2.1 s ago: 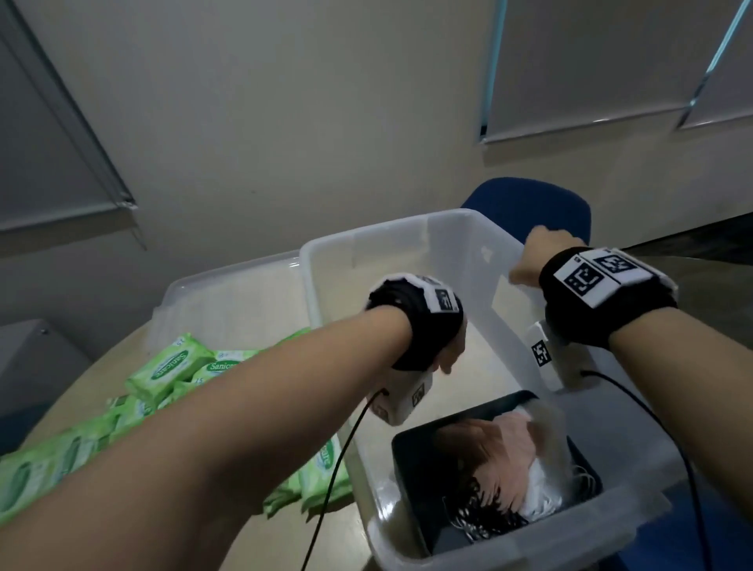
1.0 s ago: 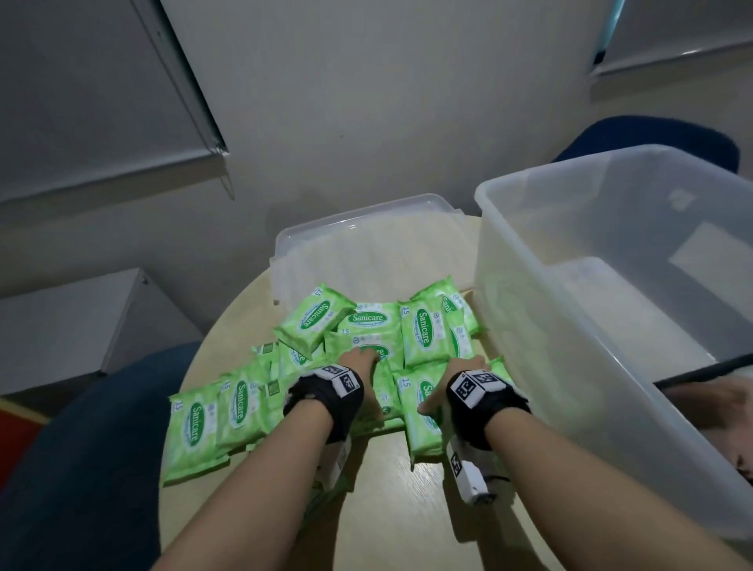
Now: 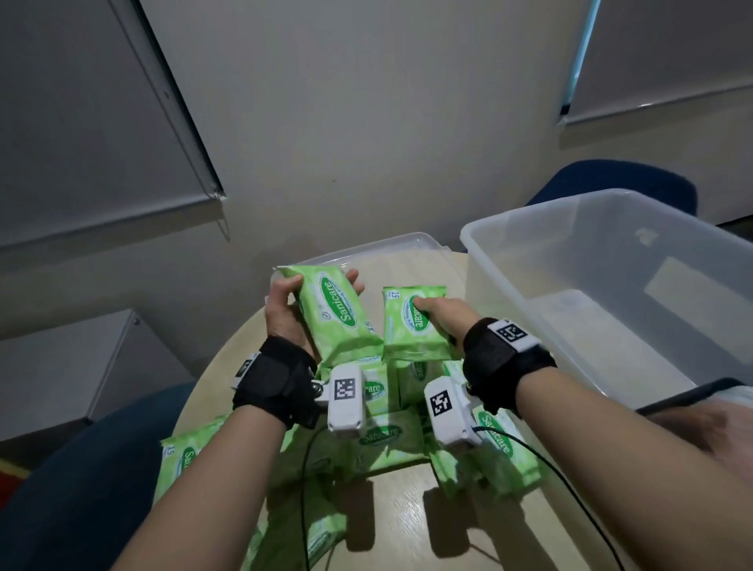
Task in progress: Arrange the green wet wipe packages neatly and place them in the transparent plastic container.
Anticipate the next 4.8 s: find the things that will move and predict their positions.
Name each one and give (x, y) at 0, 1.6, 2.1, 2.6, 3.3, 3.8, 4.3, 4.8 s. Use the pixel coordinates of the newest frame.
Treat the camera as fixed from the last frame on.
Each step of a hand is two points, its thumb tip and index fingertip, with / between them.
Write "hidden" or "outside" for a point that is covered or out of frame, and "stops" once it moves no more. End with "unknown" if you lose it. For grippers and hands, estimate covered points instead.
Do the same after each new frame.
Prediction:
green wet wipe pack: (333, 310) (468, 299) (489, 288) (486, 290) (477, 290) (484, 290) (495, 288) (506, 286)
green wet wipe pack: (414, 320) (555, 289) (552, 280) (548, 280) (550, 283) (550, 283) (558, 278) (558, 278)
left hand: (314, 277)/(350, 271) (518, 289)/(510, 290) (534, 275)/(531, 290) (529, 282)/(529, 272) (515, 275)/(514, 279) (539, 293)/(543, 295) (549, 248)/(555, 252) (390, 331)/(387, 331)
right hand: (409, 300)/(416, 315) (578, 278)/(562, 273) (563, 291)/(586, 282) (555, 270)/(571, 283) (547, 276)/(566, 283) (564, 262)/(559, 273) (563, 216)/(568, 220) (400, 305)/(406, 314)

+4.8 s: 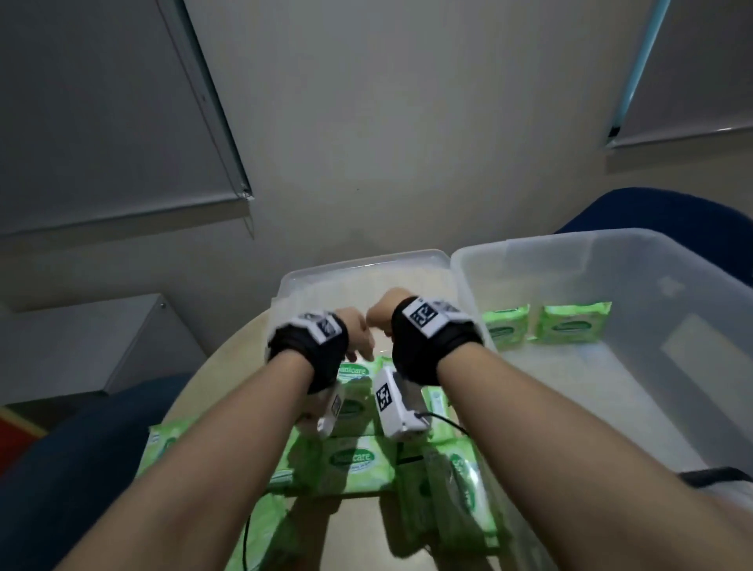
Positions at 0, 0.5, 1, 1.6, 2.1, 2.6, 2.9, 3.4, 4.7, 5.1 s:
green wet wipe pack: (355, 407) (352, 410) (355, 390) (491, 193) (554, 299) (520, 333) (522, 330) (481, 333) (510, 332) (510, 332)
green wet wipe pack: (403, 375) (394, 376) (368, 335) (601, 211) (604, 327) (563, 333) (565, 334) (576, 333) stops
green wet wipe pack: (354, 464) (354, 464) (354, 464) (354, 464) (354, 464) (354, 464) (354, 464) (354, 464) (354, 464) (369, 472)
green wet wipe pack: (462, 489) (462, 489) (462, 489) (462, 489) (462, 489) (462, 489) (462, 489) (462, 489) (462, 489) (437, 462)
left hand: (370, 354)/(368, 353) (336, 432)/(339, 386) (341, 406)/(341, 365) (506, 206)/(495, 195) (550, 309)/(531, 293) (509, 331)/(501, 336) (505, 312)/(500, 316) (560, 343)/(557, 351) (360, 412)/(363, 407) (344, 475)/(352, 442)
right hand: (376, 331)/(380, 342) (375, 394)/(417, 378) (377, 345)/(387, 339) (588, 233)/(610, 215) (621, 320)/(623, 311) (595, 320)/(587, 313) (605, 323)/(602, 314) (600, 336)/(600, 341) (392, 356)/(398, 345) unknown

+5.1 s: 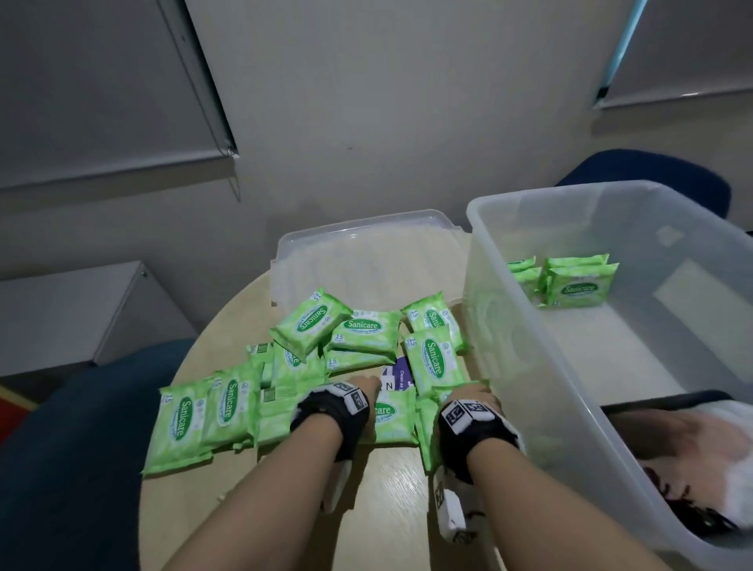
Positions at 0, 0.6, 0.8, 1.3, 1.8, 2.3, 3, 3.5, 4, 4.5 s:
green wet wipe pack: (392, 416) (392, 425) (379, 383) (455, 186) (605, 223) (555, 283) (500, 283) (507, 283) (526, 292) (526, 292)
green wet wipe pack: (458, 406) (424, 368) (414, 298) (533, 282) (667, 264) (568, 337) (538, 331) (554, 302) (561, 299) (574, 303)
left hand: (366, 421)/(370, 392) (391, 439)/(380, 403) (391, 389)/(374, 351) (467, 181)/(454, 180) (605, 236)/(575, 221) (524, 284)/(521, 293) (522, 280)/(520, 282) (540, 310)/(533, 309) (578, 313)/(548, 310) (593, 333)/(542, 302)

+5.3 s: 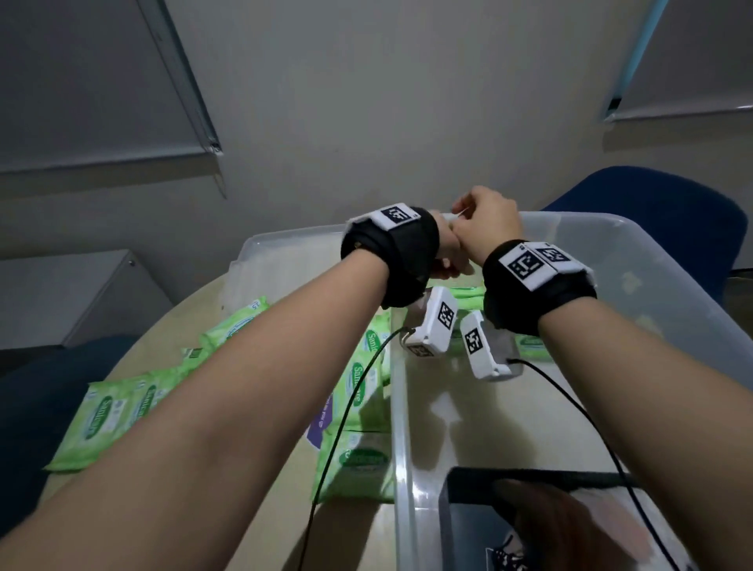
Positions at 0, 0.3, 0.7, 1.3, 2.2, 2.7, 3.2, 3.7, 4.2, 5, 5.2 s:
green wet wipe pack: (299, 345) (299, 345) (299, 345) (319, 350) (306, 321) (483, 235) (489, 321) (438, 330) (455, 330) stops
green wet wipe pack: (359, 385) (359, 385) (349, 381) (333, 375) (431, 232) (558, 333) (525, 353) (544, 340) (549, 337) stops
left hand: (456, 271)/(456, 265) (346, 270)/(339, 271) (294, 336)/(297, 335) (305, 334)/(313, 324) (335, 338)/(314, 315) (508, 237)/(492, 222) (472, 326)/(469, 323) (473, 336)/(472, 338) (504, 378)/(497, 356) (377, 220)/(368, 217) (281, 288)/(271, 286)
right hand: (455, 216)/(451, 210) (341, 208)/(339, 200) (313, 362)/(317, 344) (328, 391)/(338, 389) (436, 260)/(445, 238) (571, 328)/(567, 319) (554, 340)/(549, 329) (530, 373)/(536, 362) (507, 350)/(517, 352) (382, 215)/(386, 222) (290, 280)/(296, 283)

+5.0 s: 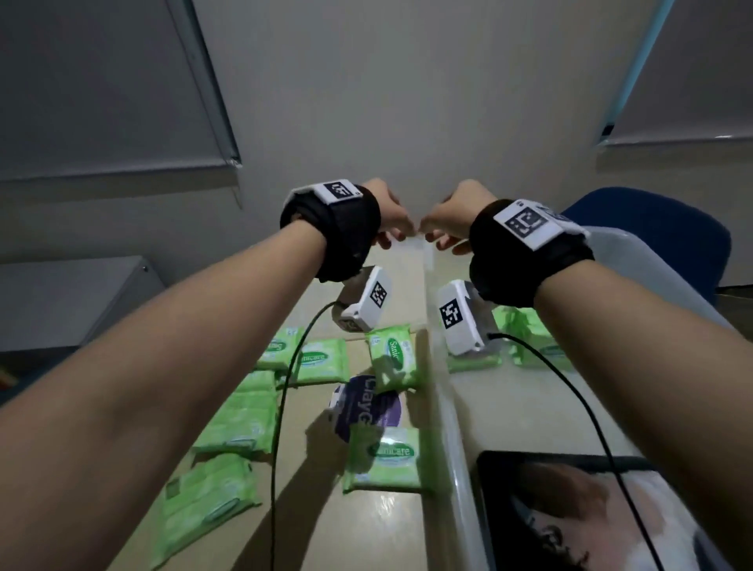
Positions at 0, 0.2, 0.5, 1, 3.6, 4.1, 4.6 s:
green wet wipe pack: (389, 458) (389, 458) (389, 458) (370, 456) (548, 367) (549, 358) hidden
green wet wipe pack: (239, 424) (239, 424) (239, 424) (252, 433) (460, 347) (462, 350) hidden
left hand: (414, 228)/(408, 225) (322, 289)/(315, 286) (250, 401)/(261, 383) (233, 448)/(260, 395) (505, 377)/(501, 372) unknown
right hand: (421, 224)/(424, 230) (337, 280)/(343, 282) (343, 388)/(351, 389) (381, 439)/(390, 418) (573, 391)/(569, 391) (571, 379)/(579, 368) (588, 316)/(565, 297)

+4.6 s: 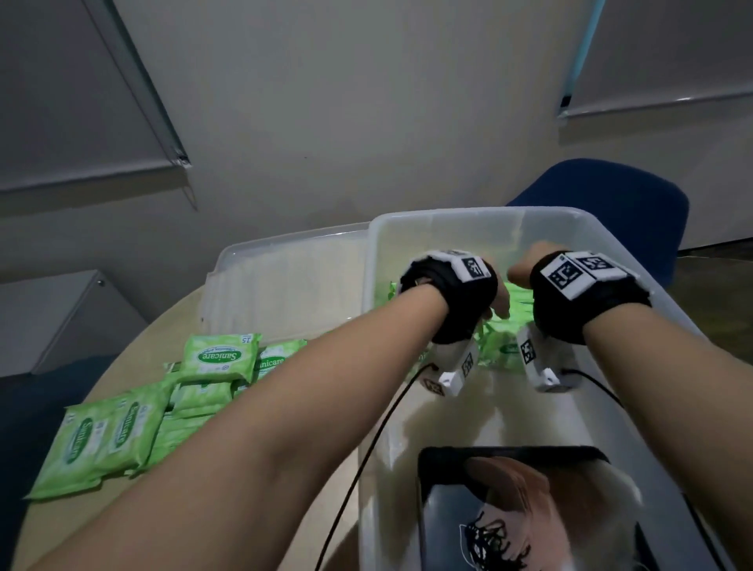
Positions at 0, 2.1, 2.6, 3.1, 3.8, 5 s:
green wet wipe pack: hidden hidden (108, 500) (146, 357) (475, 306) (420, 360)
green wet wipe pack: (129, 424) (117, 430) (116, 400) (268, 182) (528, 303) (521, 387)
right hand: (535, 297)/(514, 278) (126, 452)/(148, 435) (123, 381)/(127, 389) (316, 214)/(283, 206) (540, 319)/(550, 309) (543, 406)/(542, 405)

